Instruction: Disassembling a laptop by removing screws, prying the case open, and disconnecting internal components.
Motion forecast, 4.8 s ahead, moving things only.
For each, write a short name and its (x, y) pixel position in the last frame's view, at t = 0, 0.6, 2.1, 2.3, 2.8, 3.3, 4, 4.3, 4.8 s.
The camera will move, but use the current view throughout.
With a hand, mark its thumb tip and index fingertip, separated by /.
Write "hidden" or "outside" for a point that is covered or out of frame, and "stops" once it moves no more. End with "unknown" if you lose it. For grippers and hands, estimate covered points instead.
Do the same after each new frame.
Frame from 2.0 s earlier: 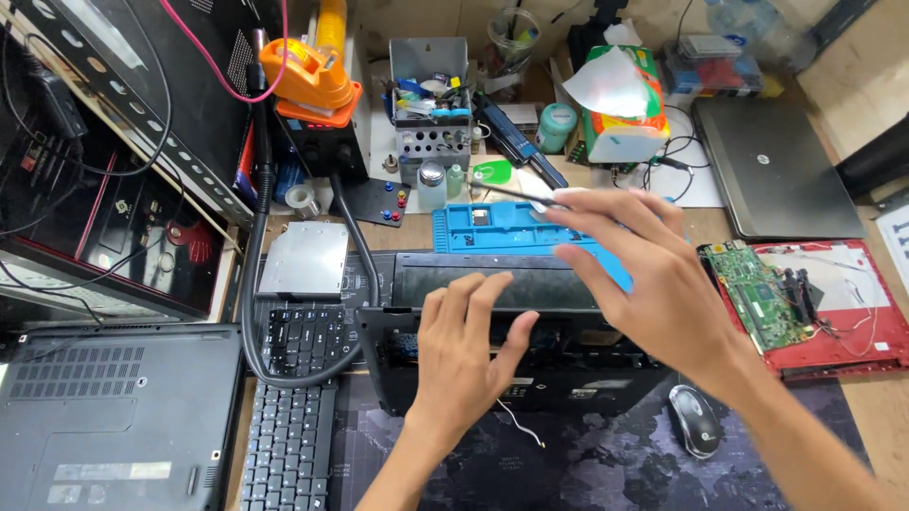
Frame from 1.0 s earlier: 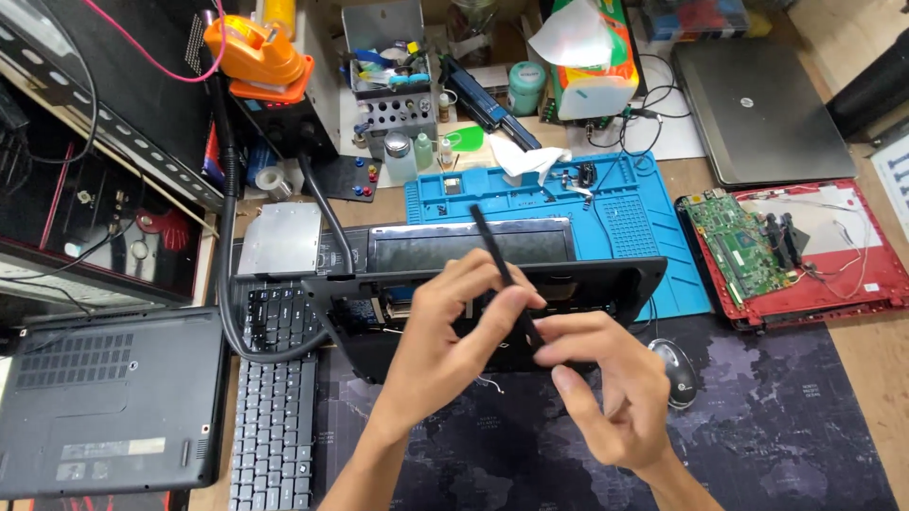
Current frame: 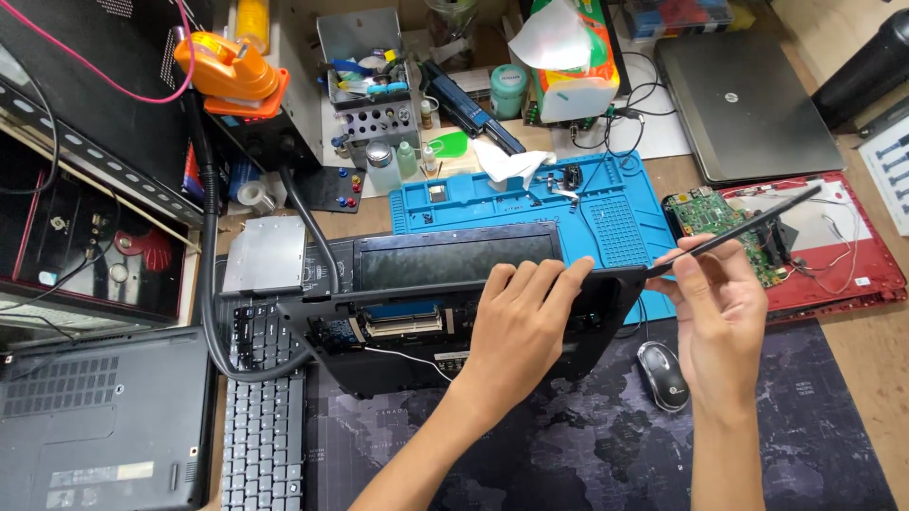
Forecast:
black pry tool: (736, 231) (732, 225) (674, 193) (609, 190) (574, 193) (584, 193) (585, 194) (564, 194) (573, 199)
left hand: (553, 283)/(584, 260) (548, 286)/(586, 262) (532, 299)/(529, 269) (502, 299)/(496, 270) (498, 306)/(495, 275) stops
right hand: (683, 258)/(686, 251) (684, 255)/(687, 245) (637, 245)/(634, 234) (599, 250)/(597, 244) (556, 256)/(553, 246) (569, 252)/(564, 245) (570, 258)/(565, 245) (553, 257)/(550, 246) (553, 257)/(551, 251)

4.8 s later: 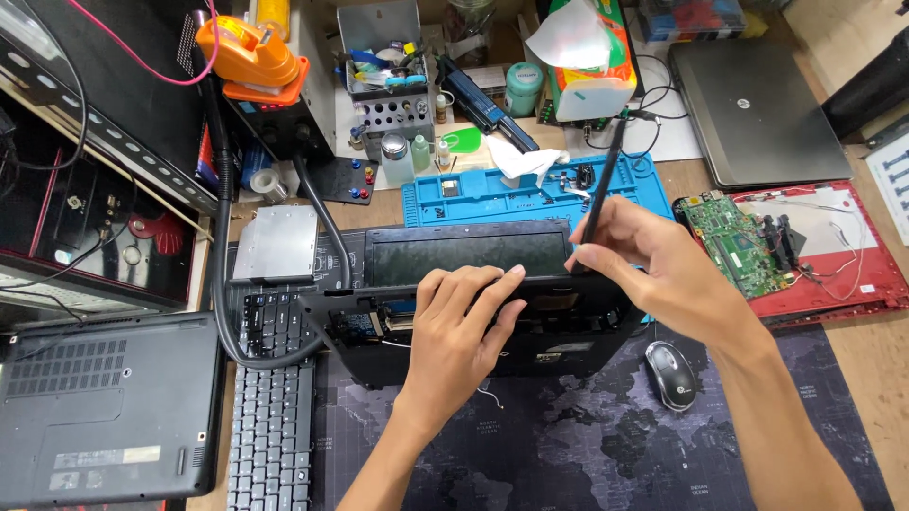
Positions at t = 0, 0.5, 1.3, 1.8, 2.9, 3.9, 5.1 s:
black pry tool: (599, 194) (577, 196) (548, 195) (510, 197) (505, 196) (486, 193) (457, 196)
left hand: (521, 302)/(519, 271) (522, 299)/(520, 272) (507, 302)/(510, 273) (458, 295)/(460, 277) (456, 297)/(458, 277) (413, 294)/(404, 275) (407, 297)/(401, 280)
right hand: (577, 252)/(574, 246) (567, 246)/(564, 249) (541, 241)/(535, 234) (503, 246)/(499, 238) (489, 247)/(487, 242) (469, 253)/(463, 233) (446, 255)/(451, 254)

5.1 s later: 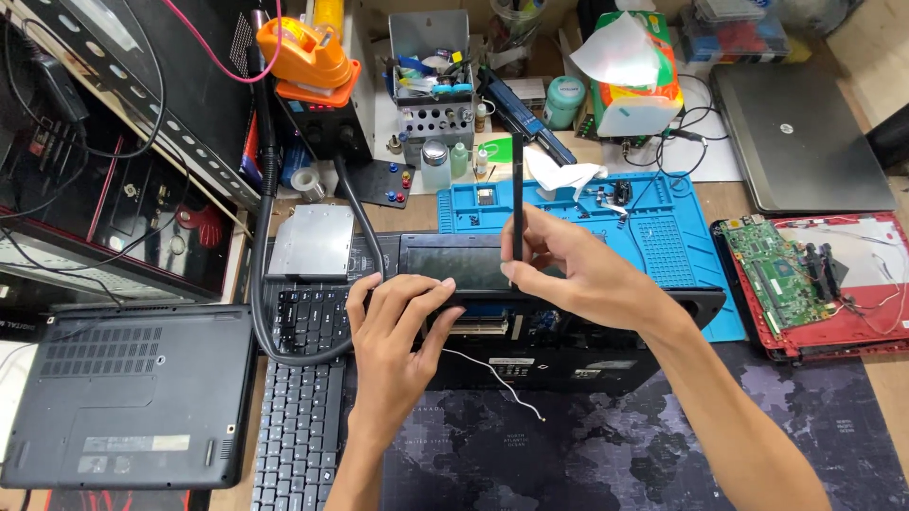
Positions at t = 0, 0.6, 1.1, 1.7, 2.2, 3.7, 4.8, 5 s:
black pry tool: (517, 209) (521, 209) (517, 212) (507, 212) (506, 210) (446, 223) (437, 248) (447, 218)
left hand: (457, 307)/(453, 289) (457, 306)/(453, 289) (456, 307)/(452, 291) (457, 309)/(455, 292) (458, 306)/(452, 287) (443, 311)/(401, 296) (432, 310)/(400, 297) (430, 308)/(398, 295)
right hand: (502, 267)/(507, 267) (500, 269)/(503, 266) (496, 271)/(499, 265) (482, 272)/(487, 266) (478, 266)/(482, 260) (431, 270)/(428, 257) (422, 293)/(422, 284) (421, 274)/(426, 268)

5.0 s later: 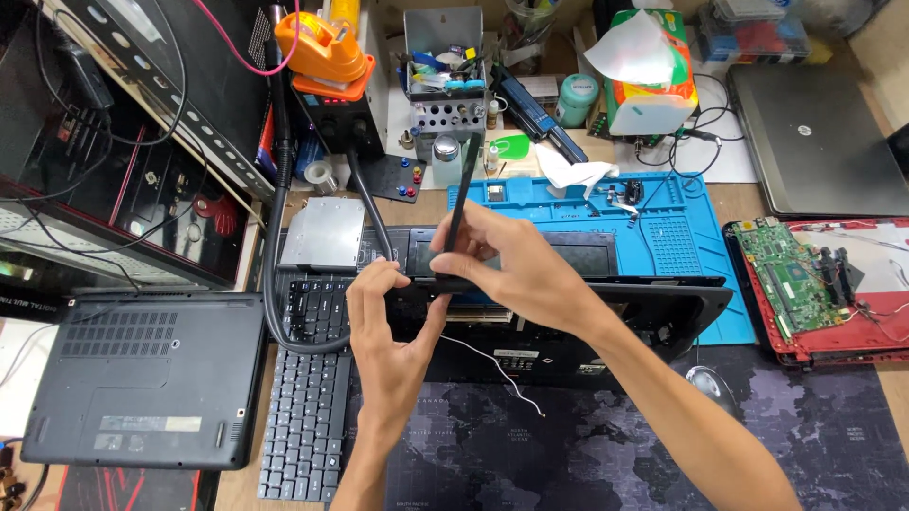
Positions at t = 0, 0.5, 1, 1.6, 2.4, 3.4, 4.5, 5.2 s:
black pry tool: (459, 209) (420, 203) (383, 200) (380, 210) (374, 211) (368, 224) (882, 316) (795, 292)
left hand: (439, 297)/(408, 283) (440, 306)/(358, 276) (439, 307)/(358, 279) (440, 314)/(356, 285) (438, 311)/(355, 287) (431, 311)/(352, 286) (667, 329)/(669, 291) (668, 321)/(665, 285)
right hand: (432, 263)/(437, 257) (392, 260)/(395, 250) (368, 263)/(372, 254) (358, 271)/(364, 270) (360, 265)/(364, 264) (356, 284)/(366, 285) (791, 307)/(796, 307) (742, 297)/(741, 292)

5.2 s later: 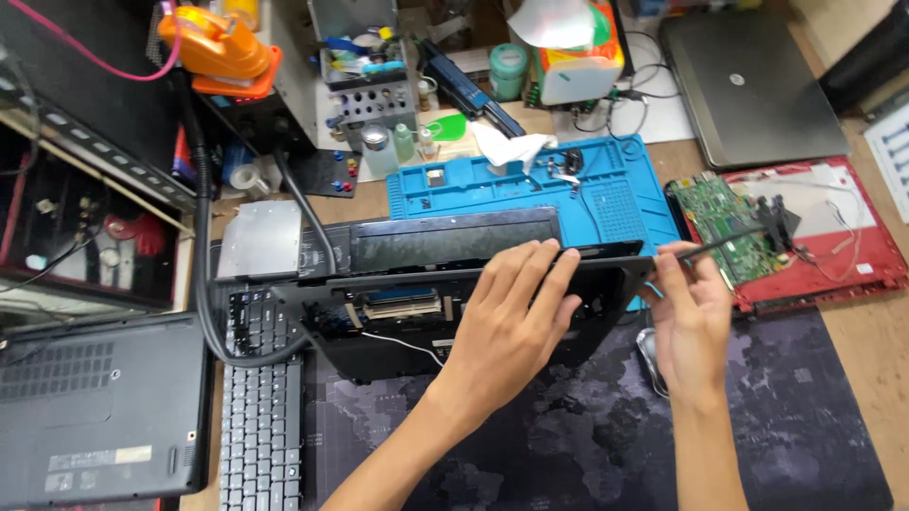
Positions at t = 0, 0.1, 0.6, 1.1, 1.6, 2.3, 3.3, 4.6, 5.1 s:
black pry tool: (714, 246) (720, 251) (534, 284) (259, 330) (168, 324) (188, 309) (191, 307) (220, 314) (225, 292)
black laptop with exposed internals: (463, 308) (461, 308) (461, 307) (420, 326) (421, 319) (415, 317) (427, 317) (432, 321) (435, 317)
left hand: (581, 293)/(573, 256) (566, 302)/(561, 258) (433, 301)/(423, 263) (297, 336)/(319, 309) (211, 314)/(203, 299) (219, 307)/(222, 294) (227, 305)/(230, 299) (247, 315)/(251, 306) (250, 296)/(256, 289)
right hand: (666, 256)/(667, 251) (677, 259)/(681, 254) (520, 304)/(533, 281) (327, 340)/(317, 321) (285, 316)/(274, 284) (295, 322)/(308, 283) (301, 316)/(316, 291) stops

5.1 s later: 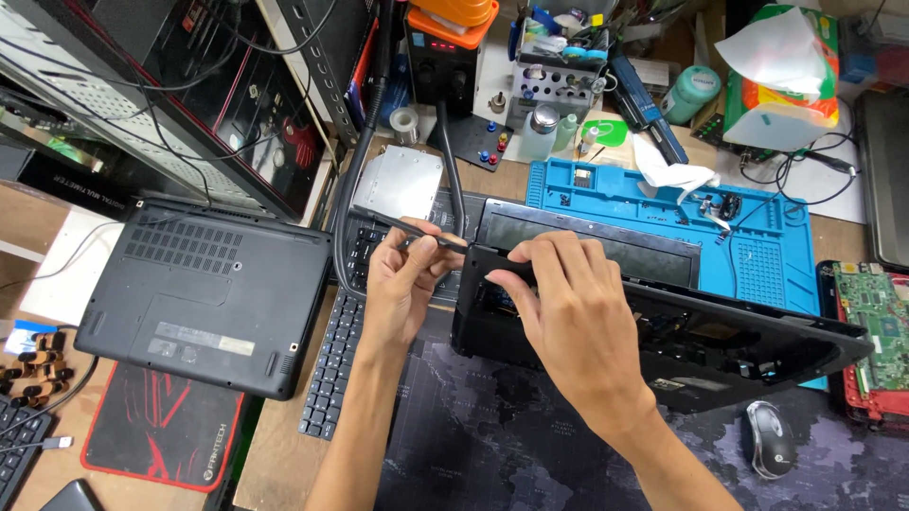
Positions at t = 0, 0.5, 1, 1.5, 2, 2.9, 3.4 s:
black pry tool: (411, 229) (398, 242) (400, 243) (411, 234) (401, 261) (411, 264) (416, 251)
left hand: (433, 241)/(436, 235) (435, 252)/(436, 247) (436, 256)/(438, 249) (439, 251)/(441, 243) (426, 267)/(427, 260) (438, 278)/(439, 271) (440, 273)/(443, 267)

